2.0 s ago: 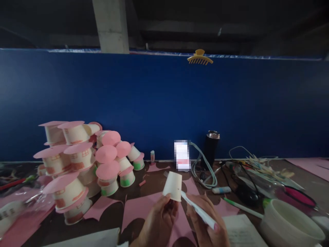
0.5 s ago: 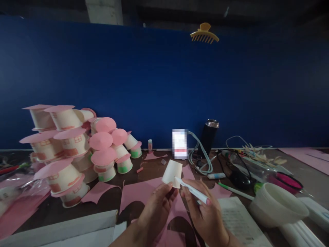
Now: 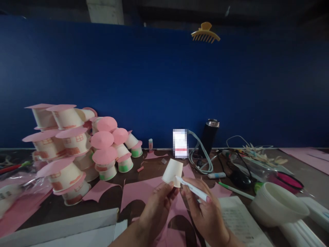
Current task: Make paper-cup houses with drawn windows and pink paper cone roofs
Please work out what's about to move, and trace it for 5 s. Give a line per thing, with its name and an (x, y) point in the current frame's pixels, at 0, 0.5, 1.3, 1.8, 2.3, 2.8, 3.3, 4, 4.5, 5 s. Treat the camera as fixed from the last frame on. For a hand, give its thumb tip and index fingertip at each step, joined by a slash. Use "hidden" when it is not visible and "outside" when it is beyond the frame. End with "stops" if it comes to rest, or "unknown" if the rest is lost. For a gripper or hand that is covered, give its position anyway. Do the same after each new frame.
left hand: (173, 182)/(176, 179) (173, 182)/(176, 180) (171, 181)/(173, 179) (168, 181)/(169, 179) (170, 183)/(172, 179) (170, 183)/(173, 180) (169, 182)/(171, 179) (169, 182)/(169, 179) (168, 182)/(167, 179) (166, 181)/(165, 179)
right hand: (187, 189)/(182, 181) (185, 190)/(179, 182) (181, 194)/(177, 185) (190, 186)/(186, 178) stops

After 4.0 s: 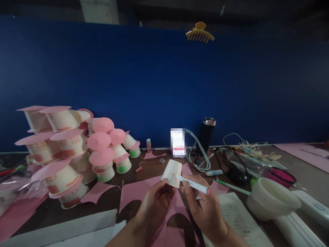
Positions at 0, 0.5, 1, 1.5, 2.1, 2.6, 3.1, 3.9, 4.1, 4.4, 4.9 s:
white paper cup: (172, 173) (172, 173) (171, 172) (171, 172) (170, 172) (169, 171) (179, 177) (171, 172) stops
white marker with pink end: (194, 185) (195, 185) (195, 184) (195, 184) (195, 184) (208, 177) (197, 177) (199, 186) (198, 184) stops
left hand: (167, 181)/(167, 178) (166, 181)/(165, 178) (164, 180)/(163, 178) (164, 180)/(163, 178) (163, 179)/(162, 177) (162, 178)/(159, 177) (170, 184)/(172, 182) (168, 183)/(169, 183) (168, 183)/(169, 183) stops
right hand: (187, 184)/(181, 180) (187, 184)/(181, 181) (187, 184)/(183, 180) (187, 184)/(183, 181) (187, 184)/(182, 180) (199, 174)/(197, 167) (187, 173)/(186, 168) (188, 186)/(184, 179) (187, 183)/(184, 179) stops

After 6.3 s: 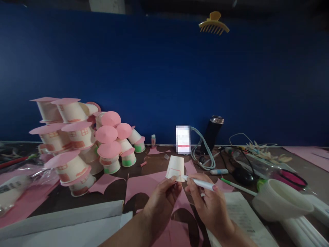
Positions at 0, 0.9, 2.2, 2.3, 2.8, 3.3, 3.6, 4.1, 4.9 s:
white marker with pink end: (200, 183) (209, 182) (204, 183) (201, 185) (199, 182) (198, 181) (198, 181) (206, 183) (198, 185)
left hand: (175, 179)/(175, 177) (172, 177)/(173, 175) (173, 179)/(173, 178) (173, 179)/(175, 178) (177, 181)/(179, 180) stops
right hand: (190, 182)/(187, 180) (197, 178)/(195, 170) (197, 181)/(192, 171) (193, 185)/(187, 176) (191, 182)/(187, 175) (191, 182)/(187, 173) (190, 181)/(186, 173) (194, 181)/(191, 173) (190, 185)/(185, 178)

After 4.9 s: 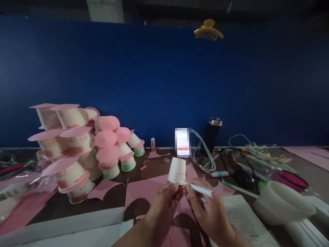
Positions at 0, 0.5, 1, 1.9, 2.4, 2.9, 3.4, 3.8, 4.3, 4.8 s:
white marker with pink end: (198, 189) (196, 189) (196, 189) (199, 185) (198, 186) (201, 185) (201, 184) (201, 183) (203, 183) (203, 185)
left hand: (178, 184)/(181, 184) (179, 183)/(183, 184) (180, 184)/(182, 186) (179, 185)/(182, 184) (178, 184)/(179, 184) (176, 186)/(177, 185) (174, 185)/(175, 185) stops

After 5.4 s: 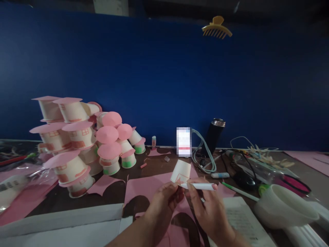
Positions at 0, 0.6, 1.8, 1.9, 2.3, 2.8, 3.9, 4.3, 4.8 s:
left hand: (179, 184)/(180, 184) (178, 183)/(180, 184) (182, 184)/(185, 187) (183, 184)/(186, 187) (183, 185)/(186, 188) (183, 185)/(186, 188) (183, 185)/(187, 189) (180, 184)/(182, 185) (179, 185)/(181, 186)

